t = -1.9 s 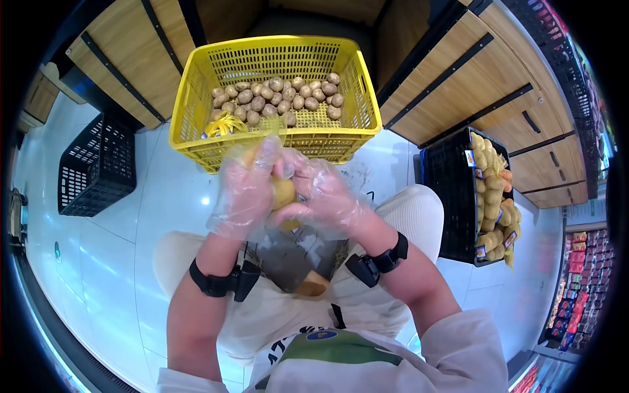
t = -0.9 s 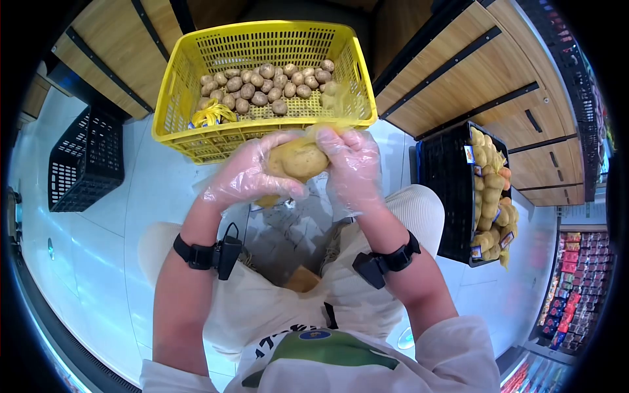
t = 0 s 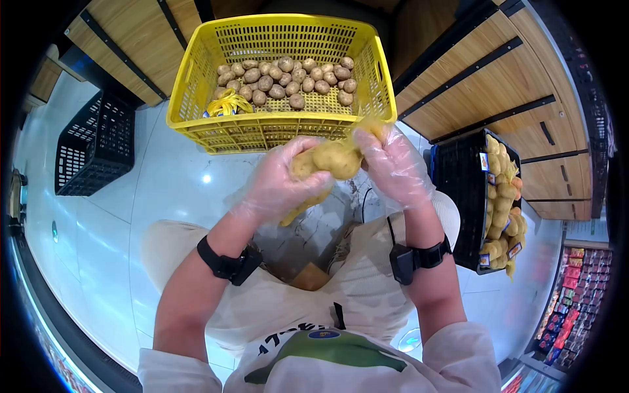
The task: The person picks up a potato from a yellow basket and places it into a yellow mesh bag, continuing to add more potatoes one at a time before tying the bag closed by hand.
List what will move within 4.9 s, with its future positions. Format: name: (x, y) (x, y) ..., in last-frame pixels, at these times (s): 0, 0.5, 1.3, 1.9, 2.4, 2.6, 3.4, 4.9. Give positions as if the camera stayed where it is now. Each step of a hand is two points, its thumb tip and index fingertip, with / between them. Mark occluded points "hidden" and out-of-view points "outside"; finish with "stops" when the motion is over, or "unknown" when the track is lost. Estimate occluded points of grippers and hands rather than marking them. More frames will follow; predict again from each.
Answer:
yellow mesh bag of potatoes: (322, 163) (320, 166) (318, 172) (322, 169) (325, 178) (322, 177) (321, 176) (323, 187)
left hand: (331, 175)/(326, 146) (340, 189)/(333, 146) (336, 190)/(332, 154) (336, 188)/(332, 156) (337, 197)/(337, 172) (336, 196)/(336, 170) (338, 192)/(340, 170) (318, 172)/(316, 169)
right hand: (359, 132)/(354, 136) (361, 129)/(352, 143) (337, 158)/(334, 152) (343, 145)/(336, 142) (350, 169)/(345, 160) (346, 162)/(342, 157) (322, 151)/(331, 152) (314, 168)/(324, 135)

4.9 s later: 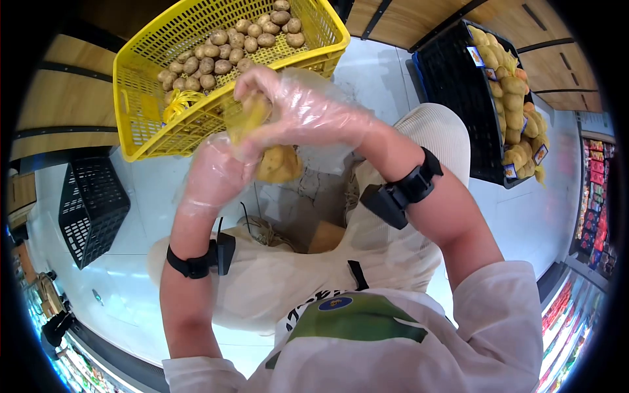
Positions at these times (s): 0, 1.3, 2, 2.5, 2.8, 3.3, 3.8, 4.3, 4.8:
yellow mesh bag of potatoes: (272, 157) (260, 149) (275, 163) (267, 161) (271, 167) (249, 153) (252, 157) (254, 158) (261, 158)
left hand: (261, 141)/(261, 138) (247, 163)/(233, 164) (260, 169)/(249, 168) (253, 166)/(239, 166) (255, 166)/(238, 165) (238, 155)/(229, 151) (246, 156)/(242, 146) (244, 159)/(233, 153) (249, 160)/(239, 155)
right hand: (245, 144)/(246, 99) (249, 180)/(247, 151) (265, 188)/(253, 156) (261, 186)/(260, 161) (266, 186)/(264, 159) (254, 166)/(252, 140) (254, 183)/(237, 142) (269, 176)/(256, 142) (255, 184)/(254, 155)

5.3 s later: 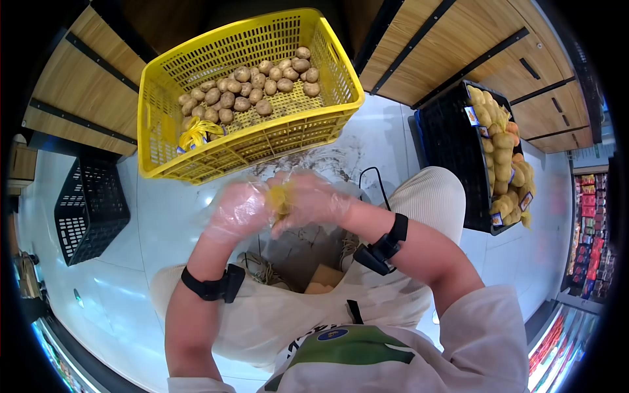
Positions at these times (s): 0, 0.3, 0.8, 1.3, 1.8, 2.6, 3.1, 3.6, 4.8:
yellow mesh bag of potatoes: (279, 202) (281, 198) (274, 202) (269, 213) (267, 215) (269, 204) (273, 206) (276, 208) (274, 202)
left hand: (271, 202)/(264, 197) (277, 199)/(274, 191) (272, 202)/(269, 194) (264, 193)/(259, 190) (267, 193)/(262, 192) (276, 195)/(270, 197) (282, 205)/(276, 208) (276, 193)/(271, 194) (279, 197)/(270, 201)
right hand: (273, 223)/(274, 196) (269, 214)/(271, 182) (272, 220)/(273, 192) (285, 220)/(297, 202) (286, 236)/(281, 211) (282, 220)/(284, 205) (279, 214)/(282, 193) (283, 225)/(286, 201) (272, 218)/(277, 190)

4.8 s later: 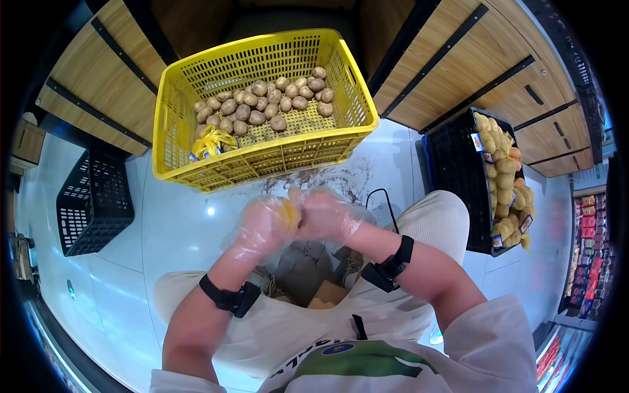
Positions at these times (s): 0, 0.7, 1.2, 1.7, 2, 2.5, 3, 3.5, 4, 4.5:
yellow mesh bag of potatoes: (289, 216) (291, 220) (293, 223) (288, 224) (285, 221) (282, 224) (284, 222) (288, 230) (289, 213) (281, 232)
left hand: (294, 211)/(285, 214) (294, 218)/(287, 216) (293, 204)/(282, 214) (295, 206)/(287, 211) (288, 205)/(283, 210) (278, 196)/(275, 202) (281, 198)/(275, 204) (288, 202)/(279, 209) (291, 187)/(284, 197) (275, 213)/(270, 232)
right hand: (286, 231)/(293, 205) (290, 237)/(295, 214) (305, 238)/(309, 215) (294, 244)/(287, 208) (285, 248)/(282, 200) (297, 244)/(284, 209) (283, 241)/(288, 210) (293, 246)/(287, 213) (282, 228)/(279, 192) (287, 249)/(278, 217)

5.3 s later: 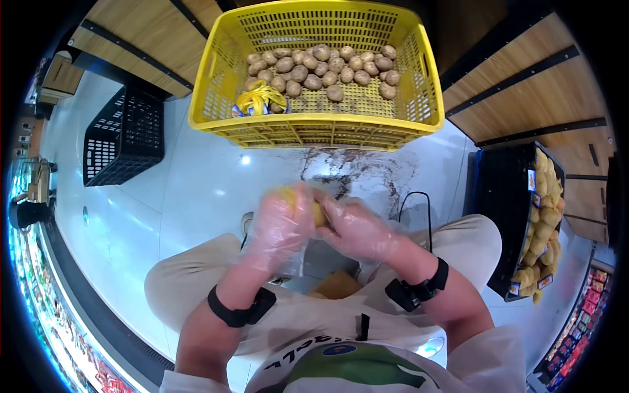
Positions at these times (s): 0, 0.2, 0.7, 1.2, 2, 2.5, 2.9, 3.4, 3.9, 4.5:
yellow mesh bag of potatoes: (313, 210) (310, 213) (317, 220) (321, 220) (324, 226) (332, 213) (326, 205) (321, 204) (332, 204) (334, 223)
left hand: (305, 185)/(313, 201) (320, 206)/(315, 218) (326, 217)/(326, 212) (331, 231)/(324, 228) (334, 214)/(326, 234) (336, 210)/(322, 229) (335, 198)/(320, 218) (321, 187)/(314, 209) (334, 193)/(323, 209) (343, 189)/(329, 204)
right hand: (314, 229)/(315, 194) (318, 233)/(324, 201) (317, 244)/(304, 201) (319, 227)/(327, 201) (332, 245)/(325, 233) (333, 220)/(340, 198) (328, 210)/(337, 200) (333, 223)/(335, 221) (342, 208)/(346, 188) (333, 214)/(340, 214)

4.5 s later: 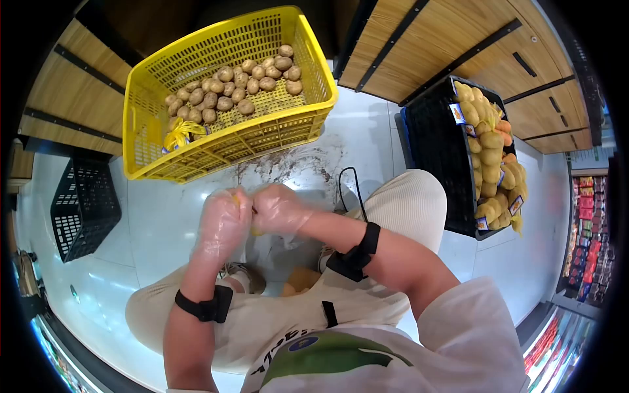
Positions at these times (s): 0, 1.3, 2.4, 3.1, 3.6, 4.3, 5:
yellow mesh bag of potatoes: (253, 220) (212, 194) (218, 199) (209, 200) (209, 203) (201, 203) (199, 199)
left hand: (243, 187)/(241, 204) (216, 170)/(196, 186) (206, 185)/(211, 192) (207, 187)/(207, 192) (205, 193)/(203, 187) (191, 187)/(200, 196) (207, 198)/(205, 191)
right hand: (252, 213)/(261, 211) (209, 195)/(219, 182) (219, 206)/(218, 189) (210, 199)/(210, 190) (209, 199)/(210, 195) (205, 186)/(205, 188) (200, 179)/(199, 183)

